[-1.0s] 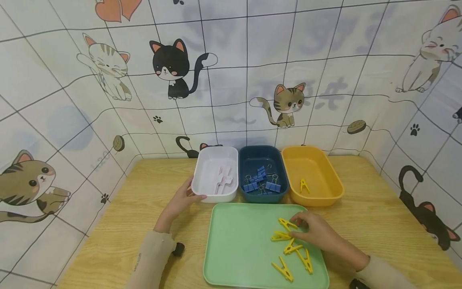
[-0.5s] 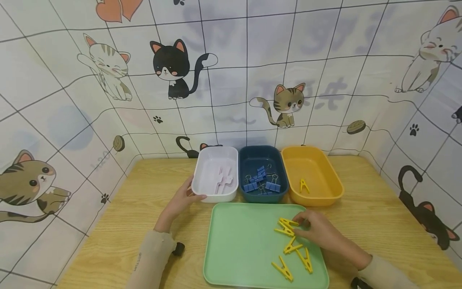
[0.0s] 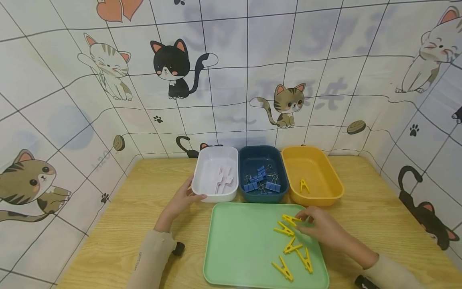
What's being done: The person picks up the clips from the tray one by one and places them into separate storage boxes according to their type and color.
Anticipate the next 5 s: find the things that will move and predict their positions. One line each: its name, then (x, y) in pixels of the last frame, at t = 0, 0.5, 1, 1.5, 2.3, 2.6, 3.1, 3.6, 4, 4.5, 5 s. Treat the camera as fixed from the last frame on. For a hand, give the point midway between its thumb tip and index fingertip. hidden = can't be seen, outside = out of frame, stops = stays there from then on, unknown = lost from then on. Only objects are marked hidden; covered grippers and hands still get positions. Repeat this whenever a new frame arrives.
yellow plastic clothespin: (291, 220) (293, 214) (297, 207) (300, 199) (309, 189) (312, 186) (316, 179) (317, 174) (316, 168) (317, 165) (308, 183)
right hand: (298, 225) (301, 220) (305, 213) (310, 205) (318, 194) (320, 191) (323, 184) (326, 178) (326, 173) (325, 169) (324, 167)

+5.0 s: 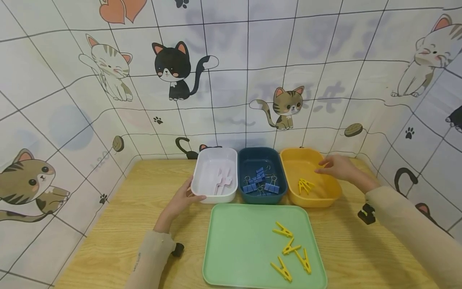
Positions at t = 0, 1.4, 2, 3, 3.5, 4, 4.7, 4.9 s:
right hand: (322, 169) (315, 191) (303, 206) (288, 225) (284, 232) stops

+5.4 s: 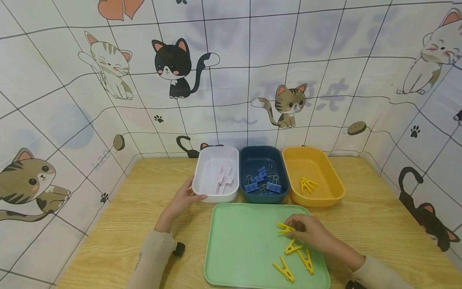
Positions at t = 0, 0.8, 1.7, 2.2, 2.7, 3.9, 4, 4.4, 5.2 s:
yellow plastic clothespin: (287, 229) (291, 217) (298, 200) (302, 192) (308, 185) (316, 166) (316, 165) (316, 162) (314, 158)
right hand: (288, 232) (294, 220) (303, 204) (307, 195) (312, 189) (322, 168) (323, 167) (323, 164) (322, 161)

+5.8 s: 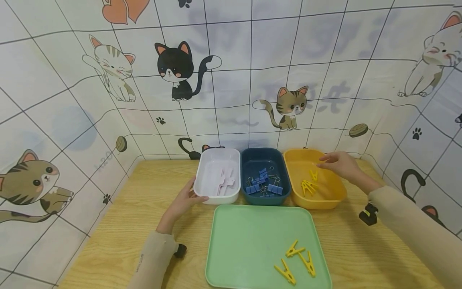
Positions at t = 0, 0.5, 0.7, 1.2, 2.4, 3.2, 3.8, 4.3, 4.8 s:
right hand: (323, 163) (322, 169) (322, 173) (321, 184) (307, 218) (301, 237) (301, 244) stops

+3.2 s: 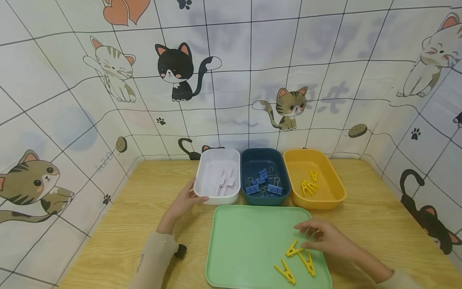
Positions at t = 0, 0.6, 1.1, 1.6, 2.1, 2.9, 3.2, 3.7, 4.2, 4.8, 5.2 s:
yellow plastic clothespin: (293, 250) (293, 250) (292, 249) (290, 246) (291, 236) (300, 219) (301, 213) (304, 203) (308, 193) (311, 185) (314, 179)
right hand: (301, 237) (300, 244) (297, 247) (297, 245) (298, 238) (308, 221) (310, 215) (312, 206) (317, 197) (320, 188) (322, 182)

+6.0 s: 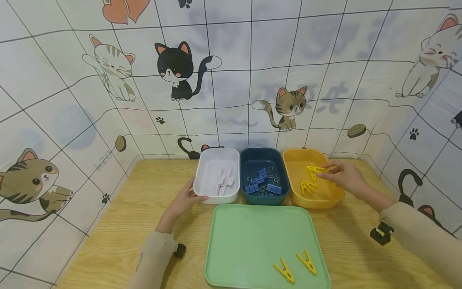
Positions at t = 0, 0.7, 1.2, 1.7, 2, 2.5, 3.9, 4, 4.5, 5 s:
yellow plastic clothespin: (316, 170) (318, 165) (316, 162) (314, 160) (314, 180) stops
right hand: (324, 172) (326, 166) (323, 164) (323, 162) (322, 162) (321, 168) (314, 209) (313, 212) (309, 229) (306, 244)

